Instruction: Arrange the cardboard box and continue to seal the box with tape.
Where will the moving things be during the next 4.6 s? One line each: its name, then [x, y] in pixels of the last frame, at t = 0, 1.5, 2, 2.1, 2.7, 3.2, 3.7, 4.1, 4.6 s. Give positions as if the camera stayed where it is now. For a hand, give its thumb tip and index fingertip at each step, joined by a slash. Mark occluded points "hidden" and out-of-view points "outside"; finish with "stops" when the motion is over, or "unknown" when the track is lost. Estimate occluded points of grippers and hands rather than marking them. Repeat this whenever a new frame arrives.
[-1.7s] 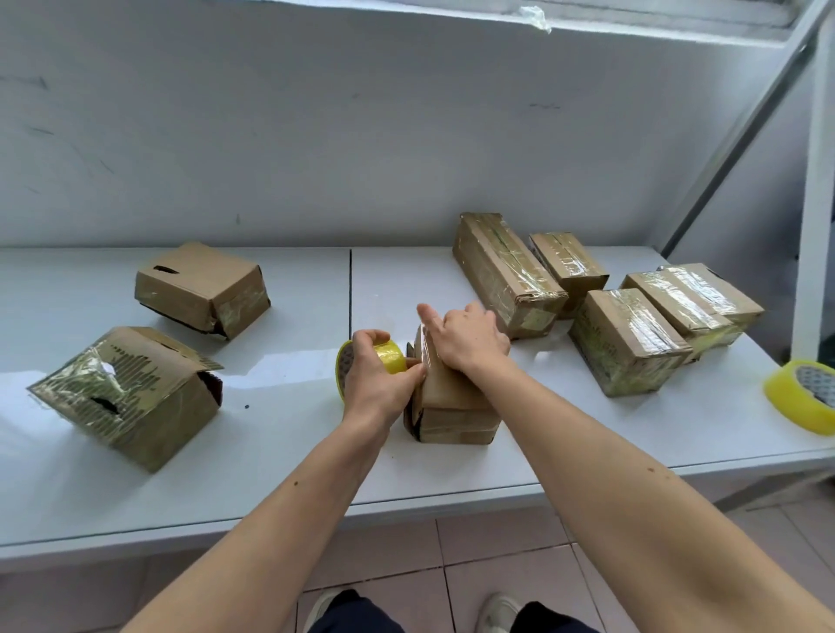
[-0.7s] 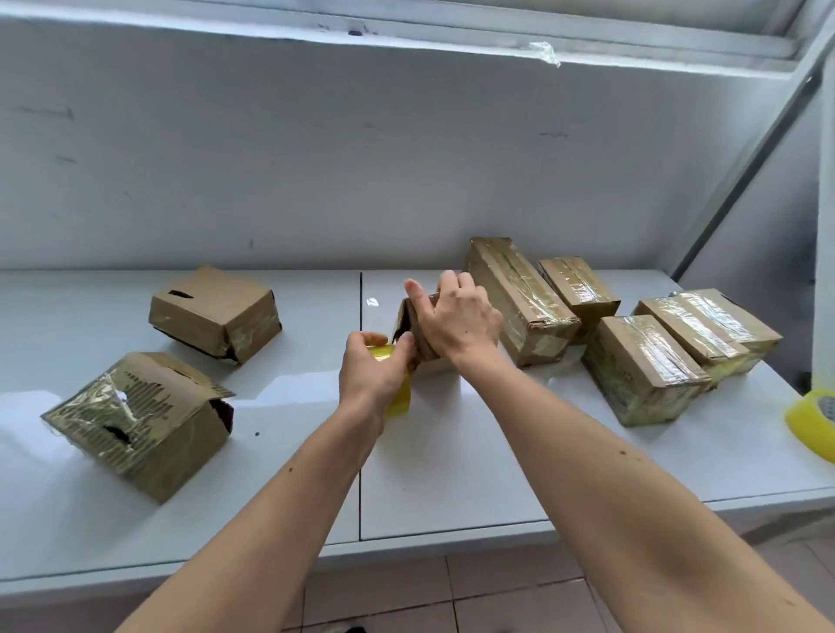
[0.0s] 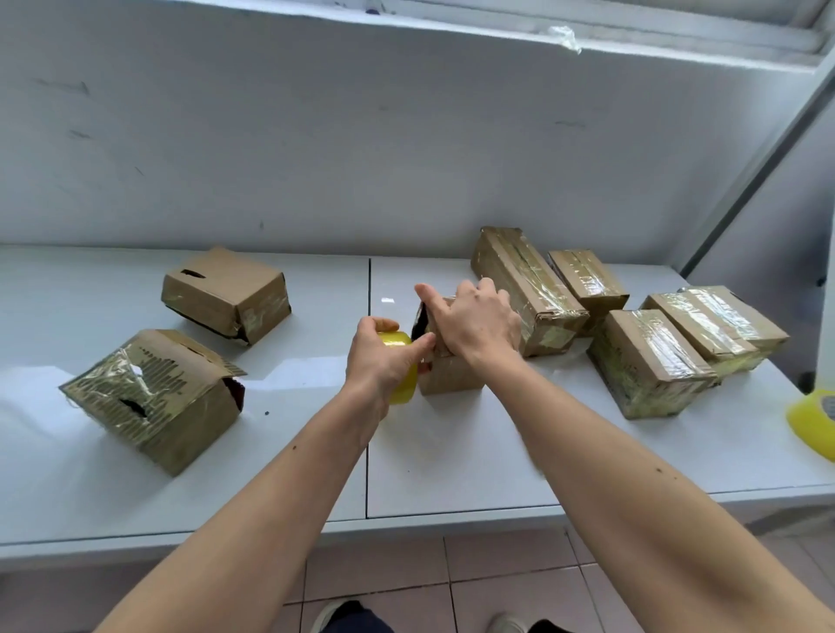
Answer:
small rectangular cardboard box: [450, 355] [459, 382] [428, 408] [430, 408] [429, 408] [431, 410] [428, 410] [440, 431] [440, 431]
yellow packing tape roll: [398, 365] [397, 391] [315, 363] [329, 372] [328, 393] [326, 392] [327, 386] [348, 394] [402, 470]
left hand: [441, 334]/[402, 327] [442, 378]/[409, 346] [421, 375]/[370, 339] [428, 380]/[375, 346] [444, 380]/[370, 357] [440, 382]/[370, 356] [439, 373]/[372, 352] [395, 370]/[366, 340] [444, 417]/[410, 378]
right hand: [424, 282]/[459, 299] [442, 298]/[459, 323] [446, 328]/[439, 352] [450, 326]/[440, 353] [446, 338]/[436, 347] [441, 339]/[436, 350] [420, 338]/[432, 348] [388, 271]/[378, 323] [438, 275]/[448, 291]

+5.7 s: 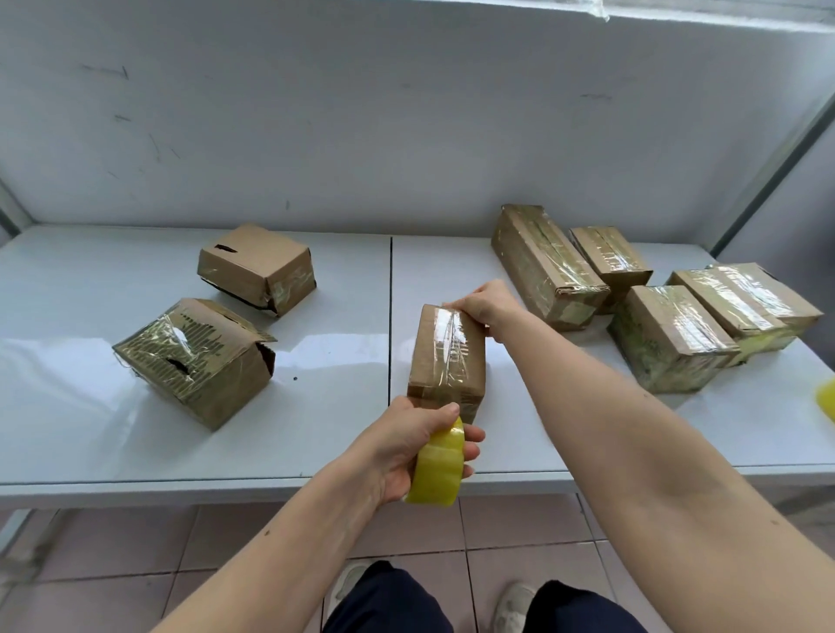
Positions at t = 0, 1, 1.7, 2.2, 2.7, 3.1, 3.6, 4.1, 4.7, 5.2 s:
small rectangular cardboard box: [447, 363] [441, 352] [440, 346] [440, 320] [446, 295] [444, 287] [452, 288] [448, 278] [445, 300] [442, 330]
yellow packing tape roll: [438, 462] [430, 445] [429, 442] [427, 409] [433, 371] [441, 351] [439, 351] [443, 352] [440, 407] [426, 421]
left hand: [459, 413]/[463, 420] [442, 394]/[449, 407] [443, 418]/[442, 390] [446, 366]/[445, 365] [452, 324]/[452, 333] [464, 300]/[466, 315] [462, 321]/[440, 311] [464, 341]/[450, 309] [458, 361]/[463, 370] [456, 376]/[443, 376]
right hand: [439, 311]/[460, 308] [460, 330]/[449, 313] [452, 385]/[444, 314] [458, 291]/[446, 288] [469, 240]/[448, 278] [436, 242]/[429, 237] [457, 304]/[442, 259] [460, 241]/[451, 234] [465, 220]/[460, 262] [456, 265]/[454, 309]

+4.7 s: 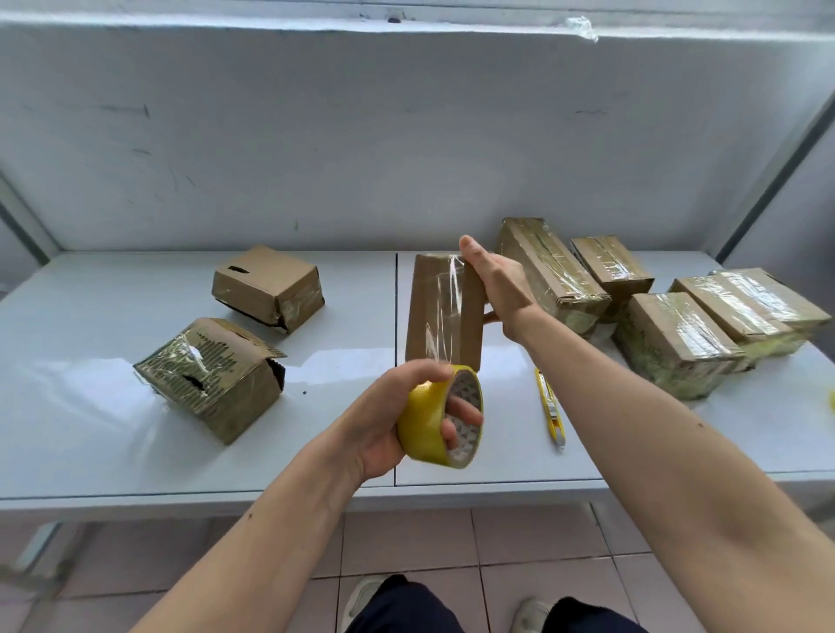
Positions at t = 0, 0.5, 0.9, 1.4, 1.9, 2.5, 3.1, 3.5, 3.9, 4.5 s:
small rectangular cardboard box: [445, 313] [444, 341] [446, 354] [449, 338] [446, 326] [448, 328] [448, 343] [455, 320] stops
yellow packing tape roll: [441, 416] [430, 432] [437, 426] [433, 424] [430, 438] [436, 405] [436, 429] [449, 414] [450, 401] [450, 403]
yellow utility knife: [549, 406] [549, 406] [549, 406] [549, 406] [549, 406] [549, 406] [549, 406] [549, 406] [547, 365] [506, 350]
left hand: [457, 371]/[463, 380] [458, 387]/[447, 387] [464, 380]/[451, 379] [453, 384]/[456, 381] [449, 381]/[447, 390] [453, 352]/[454, 357] [468, 396]/[456, 381] [476, 380]/[457, 351] [461, 368]/[451, 342] [460, 367]/[453, 362]
right hand: [463, 236]/[460, 276] [458, 278]/[457, 321] [416, 304]/[442, 284] [457, 380]/[455, 312] [462, 303]/[456, 294] [469, 284]/[459, 323] [429, 278]/[439, 283] [521, 348]/[540, 359] [527, 360]/[538, 358] [505, 339]/[512, 342]

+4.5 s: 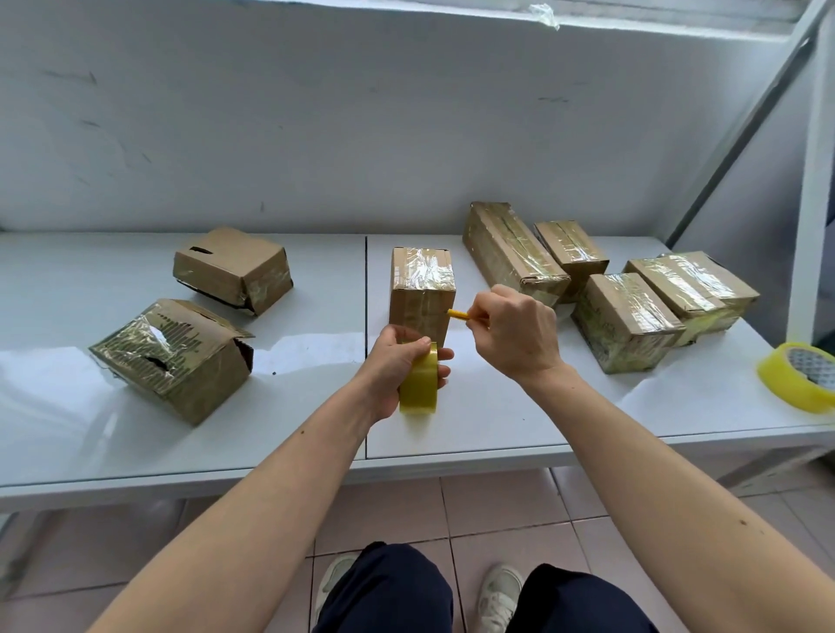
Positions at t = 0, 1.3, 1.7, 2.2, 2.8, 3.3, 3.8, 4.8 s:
small rectangular cardboard box: [423, 294] [419, 301] [423, 297] [422, 298] [432, 318] [417, 349] [419, 352] [429, 329]
yellow packing tape roll: [419, 378] [387, 368] [366, 340] [356, 326] [378, 324] [369, 337] [369, 338] [376, 359]
yellow utility knife: [467, 316] [440, 283] [461, 276] [510, 355] stops
left hand: [429, 343]/[421, 339] [394, 332]/[388, 330] [375, 283]/[356, 295] [402, 270]/[370, 289] [403, 276]/[379, 290] [393, 304]/[368, 304] [394, 309]/[366, 304] [407, 268]/[384, 326]
right hand: [470, 316]/[477, 319] [419, 312]/[428, 264] [425, 292]/[453, 259] [420, 233]/[418, 243] [410, 257]/[424, 276] [404, 273]/[425, 290] [404, 289]/[429, 286] [425, 237]/[446, 275]

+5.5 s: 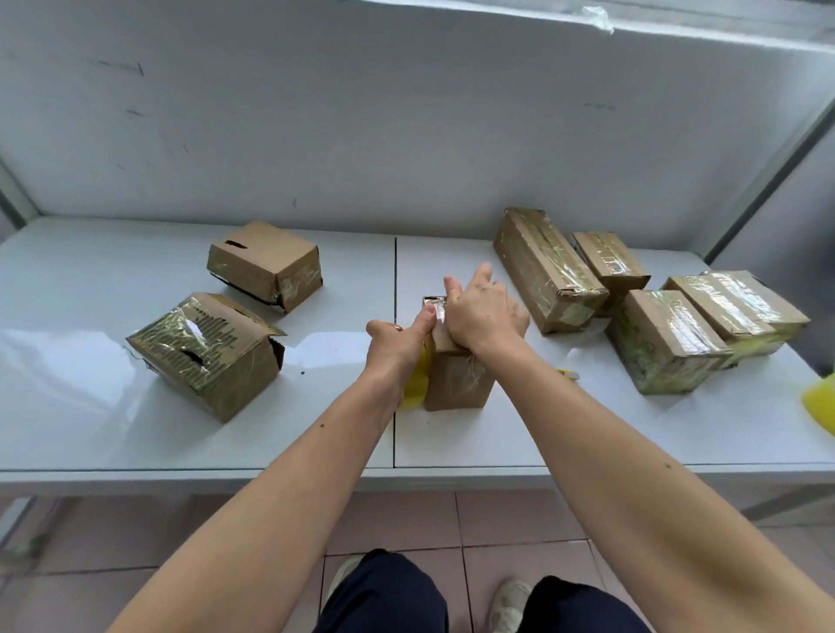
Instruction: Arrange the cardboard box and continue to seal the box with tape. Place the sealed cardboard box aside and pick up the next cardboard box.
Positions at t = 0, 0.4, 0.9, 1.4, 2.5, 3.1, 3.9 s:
small rectangular cardboard box: [458, 358] [458, 342] [446, 372] [446, 371] [463, 303] [477, 266] [485, 253]
yellow packing tape roll: [415, 371] [408, 371] [393, 352] [397, 348] [418, 327] [410, 315] [215, 257]
left hand: [428, 301]/[400, 326] [420, 294]/[393, 324] [423, 319]/[388, 321] [417, 321]/[387, 317] [446, 295]/[408, 293] [416, 276]/[407, 282] [198, 195]/[198, 209]
right hand: [455, 276]/[481, 282] [453, 313]/[481, 300] [436, 298]/[461, 314] [443, 327]/[474, 341] [476, 252]/[495, 265] [463, 285]/[486, 256] [250, 279]/[284, 237]

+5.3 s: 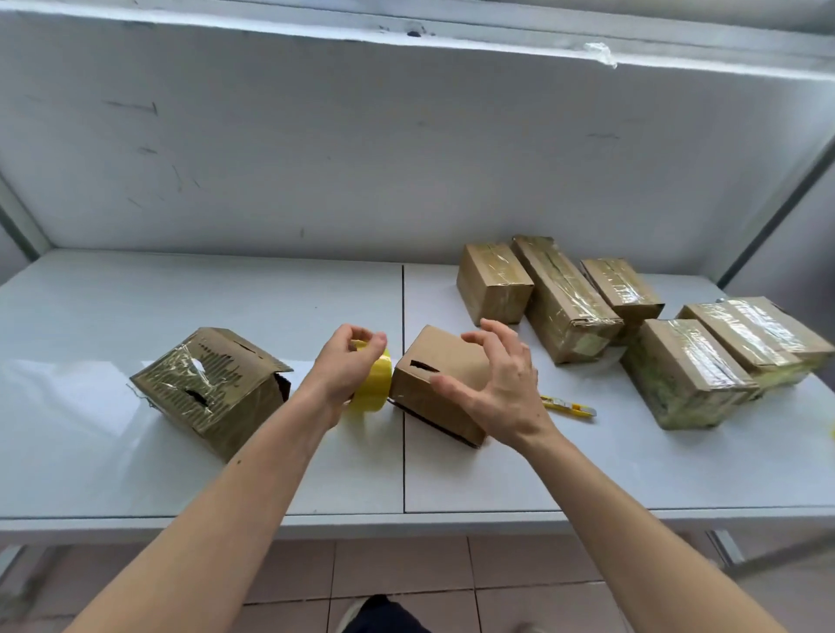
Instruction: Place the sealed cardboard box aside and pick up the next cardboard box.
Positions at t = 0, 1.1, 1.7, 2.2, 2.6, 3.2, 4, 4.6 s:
yellow packing tape roll: [370, 376] [354, 375] [349, 354] [343, 380] stops
plain cardboard box with a slot: [446, 384] [449, 394] [449, 394] [451, 404] [455, 403] [445, 405] stops
left hand: [386, 334]/[379, 339] [376, 348]/[353, 322] [365, 338]/[337, 310] [417, 358]/[408, 353] [396, 350]/[410, 355] [414, 363]/[396, 384] [438, 374]/[434, 380] [439, 371]/[414, 381]
right hand: [428, 380]/[457, 338] [366, 330]/[368, 332] [413, 306]/[425, 299] [448, 353]/[474, 368] [455, 353]/[472, 378] stops

